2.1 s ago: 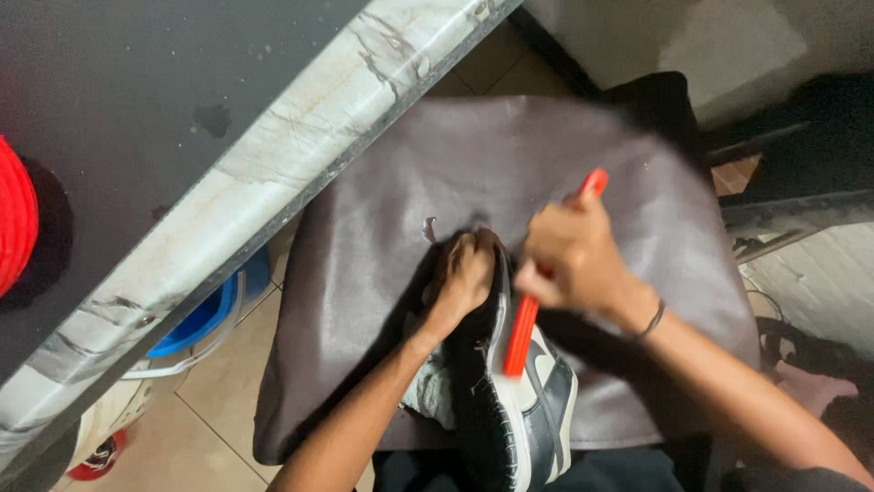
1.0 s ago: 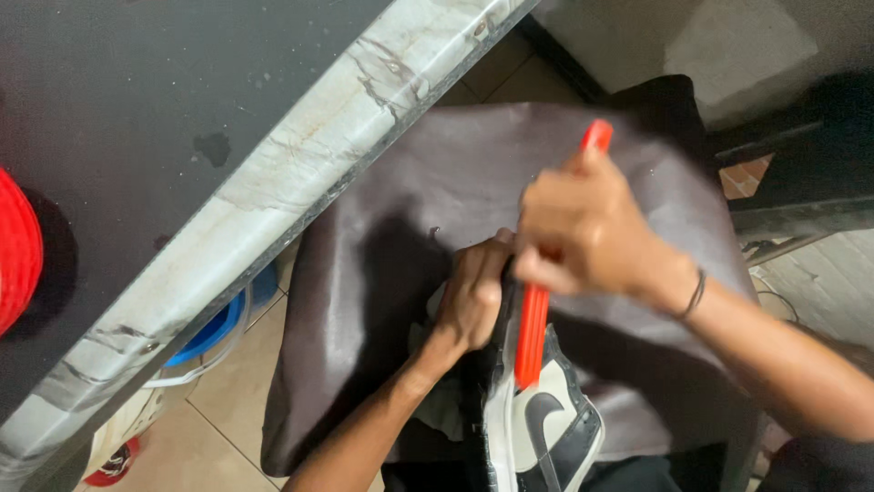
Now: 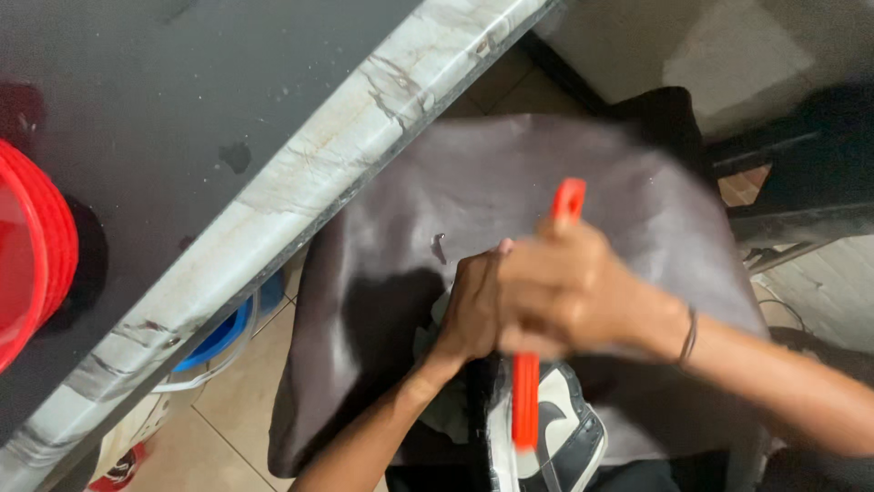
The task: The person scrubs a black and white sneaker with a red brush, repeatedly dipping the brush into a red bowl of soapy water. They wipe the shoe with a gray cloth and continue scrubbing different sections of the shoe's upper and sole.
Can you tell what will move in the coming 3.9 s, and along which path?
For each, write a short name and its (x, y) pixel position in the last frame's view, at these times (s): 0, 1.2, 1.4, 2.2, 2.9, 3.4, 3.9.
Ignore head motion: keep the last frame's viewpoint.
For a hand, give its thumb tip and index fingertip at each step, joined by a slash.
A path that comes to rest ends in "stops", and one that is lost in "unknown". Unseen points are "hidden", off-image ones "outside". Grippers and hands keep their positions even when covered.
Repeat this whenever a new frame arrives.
black and white sneaker: (538, 417) (537, 409) (535, 405) (534, 405) (503, 383) (465, 337) (453, 342)
red long-handled brush: (539, 314) (533, 301) (563, 216) (554, 260) hidden hidden hidden
gray cloth: (445, 407) (445, 407) (445, 407) (445, 407) (445, 407) (484, 362) (526, 312)
left hand: (503, 243)/(522, 290) (525, 308)/(517, 281) (497, 235)/(524, 265) (502, 275)/(504, 245) (466, 209)/(496, 258) (390, 181)/(426, 207) (404, 179)/(434, 220)
right hand: (501, 307)/(531, 317) (479, 318)/(520, 303) (516, 212)/(562, 209) (520, 239)/(553, 251) (801, 376)/(764, 432) (536, 342)/(520, 298) (542, 320)/(530, 294)

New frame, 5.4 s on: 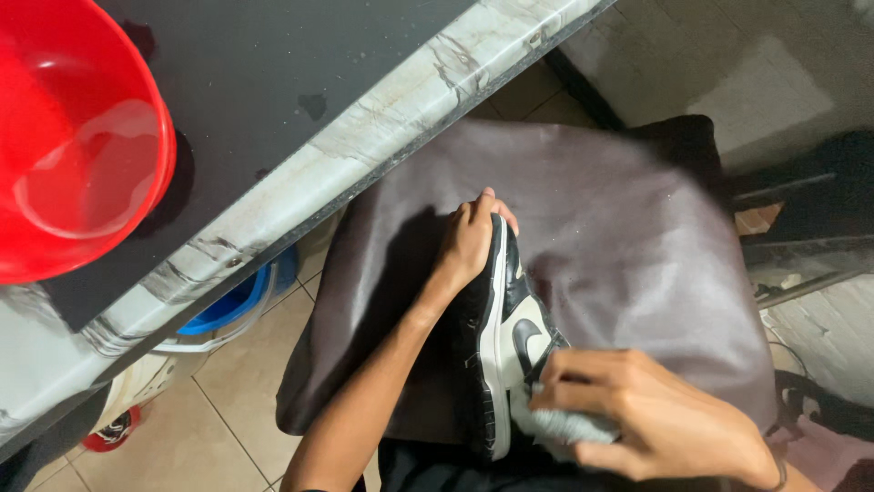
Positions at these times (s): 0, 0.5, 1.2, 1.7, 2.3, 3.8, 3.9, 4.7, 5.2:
black and white sneaker: (511, 335) (503, 317) (384, 311) (380, 309) (389, 317) (532, 338) (541, 339) (504, 320) (484, 312)
gray cloth: (563, 421) (562, 447) (587, 220) (678, 237) (500, 155) (462, 386) stops
left hand: (488, 192)/(515, 235) (478, 179)/(497, 210) (378, 202)/(401, 223) (377, 213)/(400, 237) (377, 163)/(404, 195) (497, 181)/(561, 202) (502, 179)/(572, 193) (457, 177)/(517, 198) (455, 190)/(495, 233)
right hand: (555, 440)/(533, 421) (552, 478)/(546, 456) (579, 250)/(583, 225) (684, 275)/(679, 241) (502, 187)/(495, 153) (843, 328)/(817, 303) (812, 405)/(781, 434) outside outside

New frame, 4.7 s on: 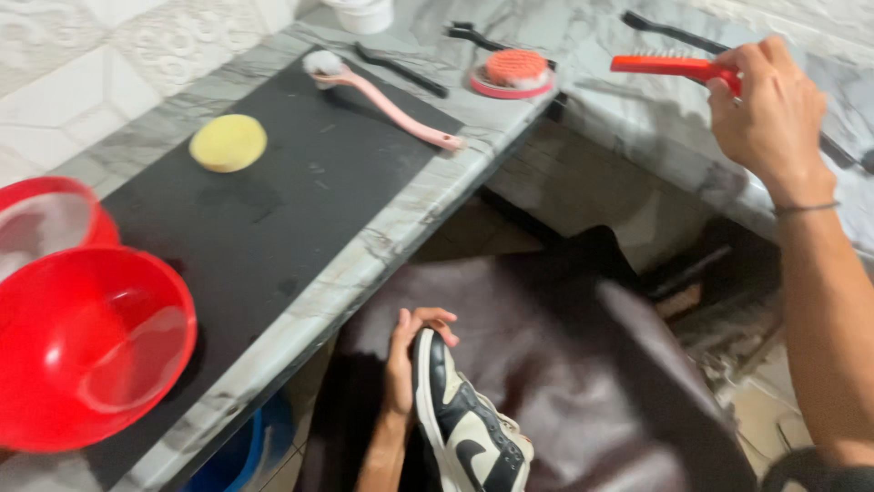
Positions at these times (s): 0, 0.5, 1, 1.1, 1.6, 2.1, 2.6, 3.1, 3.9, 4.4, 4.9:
black and white sneaker: (464, 426) (443, 422) (432, 411) (434, 411) (433, 413) (432, 420) (434, 422) (446, 422) (490, 453) (516, 458) (515, 463)
red long-handled brush: (710, 72) (106, 170) (96, 216) (87, 212) outside (114, 326) (156, 343) (114, 331) (551, 297) (554, 283) (553, 283)
left hand: (405, 314)/(455, 321) (402, 323)/(440, 351) (402, 323)/(435, 350) (403, 323)/(435, 349) (400, 326)/(433, 350) (398, 327)/(434, 353) (396, 326)/(432, 352) (409, 337)/(442, 328) (467, 326)/(503, 348) (495, 330)/(513, 356) (496, 335)/(518, 357)
right hand: (719, 86)/(717, 73) (119, 182)/(110, 164) (87, 230)/(96, 207) (81, 235)/(94, 214) (12, 204)/(19, 186) (139, 328)/(114, 323) (177, 358)/(163, 349) (144, 327)/(112, 314) (530, 265)/(556, 283) (533, 274)/(559, 294) (530, 281)/(551, 299)

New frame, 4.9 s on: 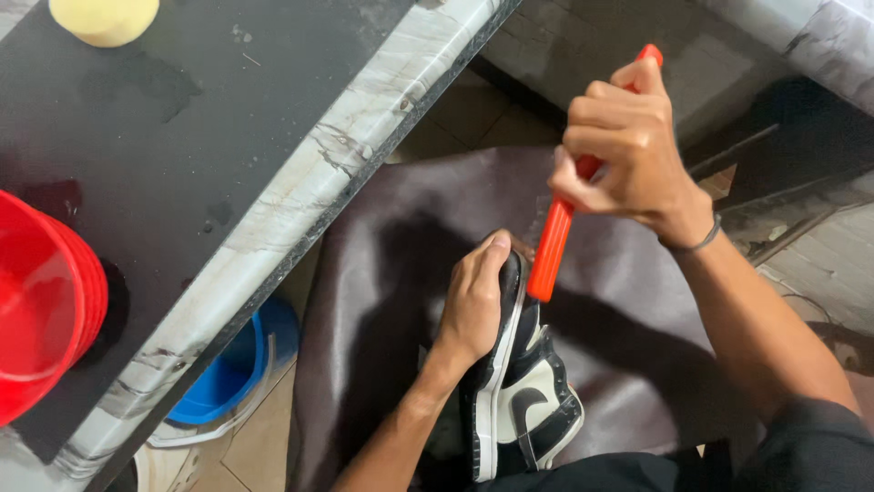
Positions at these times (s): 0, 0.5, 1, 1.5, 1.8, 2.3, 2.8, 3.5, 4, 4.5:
red long-handled brush: (578, 178) (570, 184) (565, 189) (571, 187) (540, 260) (533, 265) (527, 261) (565, 194) (564, 198) (561, 191)
left hand: (500, 243)/(526, 265) (499, 247)/(517, 260) (501, 250)/(516, 252) (502, 249)/(523, 256) (505, 248)/(521, 257) (507, 246)/(502, 255) (497, 245)/(510, 243) (501, 246)/(506, 245) (491, 226)/(522, 262) (485, 221)/(511, 262)
right hand: (547, 176)/(574, 199) (534, 189)/(569, 212) (530, 196)/(560, 216) (532, 195)/(563, 213) (524, 214)/(544, 233) (520, 228)/(534, 242) (509, 222)/(534, 237) (532, 185)/(569, 208) (524, 206)/(558, 212) (519, 208)/(552, 214)

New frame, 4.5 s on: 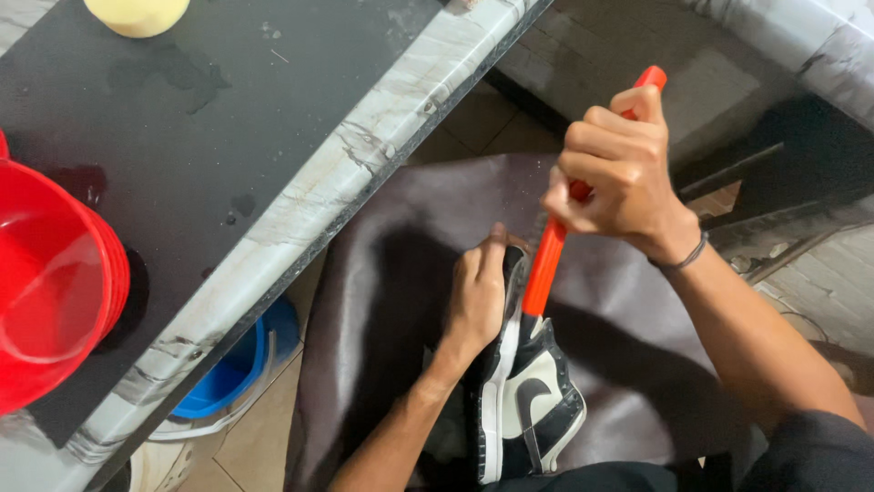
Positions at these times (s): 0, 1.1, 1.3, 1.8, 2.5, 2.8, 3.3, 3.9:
black and white sneaker: (526, 379) (530, 379) (526, 378) (526, 375) (483, 349) (508, 367) stops
red long-handled brush: (576, 195) (533, 280) (565, 209) (569, 197) (664, 142) (602, 219) (560, 274) (568, 190)
left hand: (497, 224)/(521, 265) (492, 227)/(517, 268) (491, 227)/(514, 268) (495, 225)/(522, 265) (460, 215)/(496, 266) (512, 260)/(543, 286) (513, 260)/(517, 288) (504, 259)/(519, 296)
right hand: (535, 210)/(566, 218) (508, 238)/(540, 246) (534, 207)/(564, 220) (529, 202)/(565, 213) (657, 85)/(693, 131) (574, 170)/(623, 206) (520, 221)/(565, 237) (521, 189)/(562, 203)

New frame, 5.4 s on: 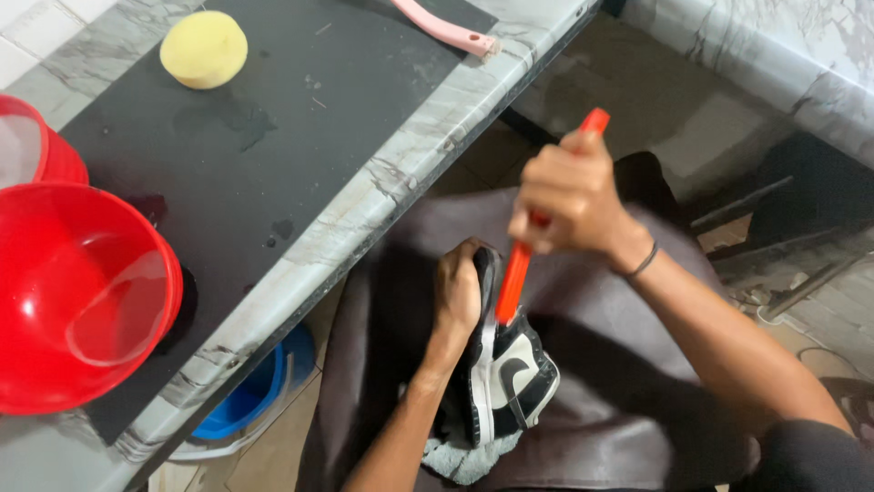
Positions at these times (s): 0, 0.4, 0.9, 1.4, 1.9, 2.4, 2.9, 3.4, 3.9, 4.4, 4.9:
black and white sneaker: (508, 358) (518, 369) (514, 365) (516, 376) (525, 381) (528, 386) (523, 384) (518, 367) (507, 354) stops
red long-handled brush: (539, 219) (518, 306) (511, 299) (540, 278) (552, 270) (553, 285) (561, 300) (546, 288) (509, 253) (498, 248) (627, 184)
left hand: (474, 239)/(495, 260) (481, 240)/(499, 266) (477, 239)/(496, 261) (500, 261)/(520, 289) (516, 275)/(529, 305) (505, 277)/(531, 305) (505, 269)/(541, 294) (480, 245)/(515, 274) (455, 232)/(480, 252) (452, 240)/(472, 251) (472, 249)/(510, 270)
right hand: (502, 229)/(526, 234) (491, 281)/(515, 275) (490, 263)/(517, 264) (513, 236)/(553, 244) (519, 230)/(556, 236) (513, 245)/(548, 250) (524, 253)/(562, 263) (519, 290)/(546, 279) (479, 260)/(510, 256) (465, 253)/(494, 254) (632, 142)/(645, 183)

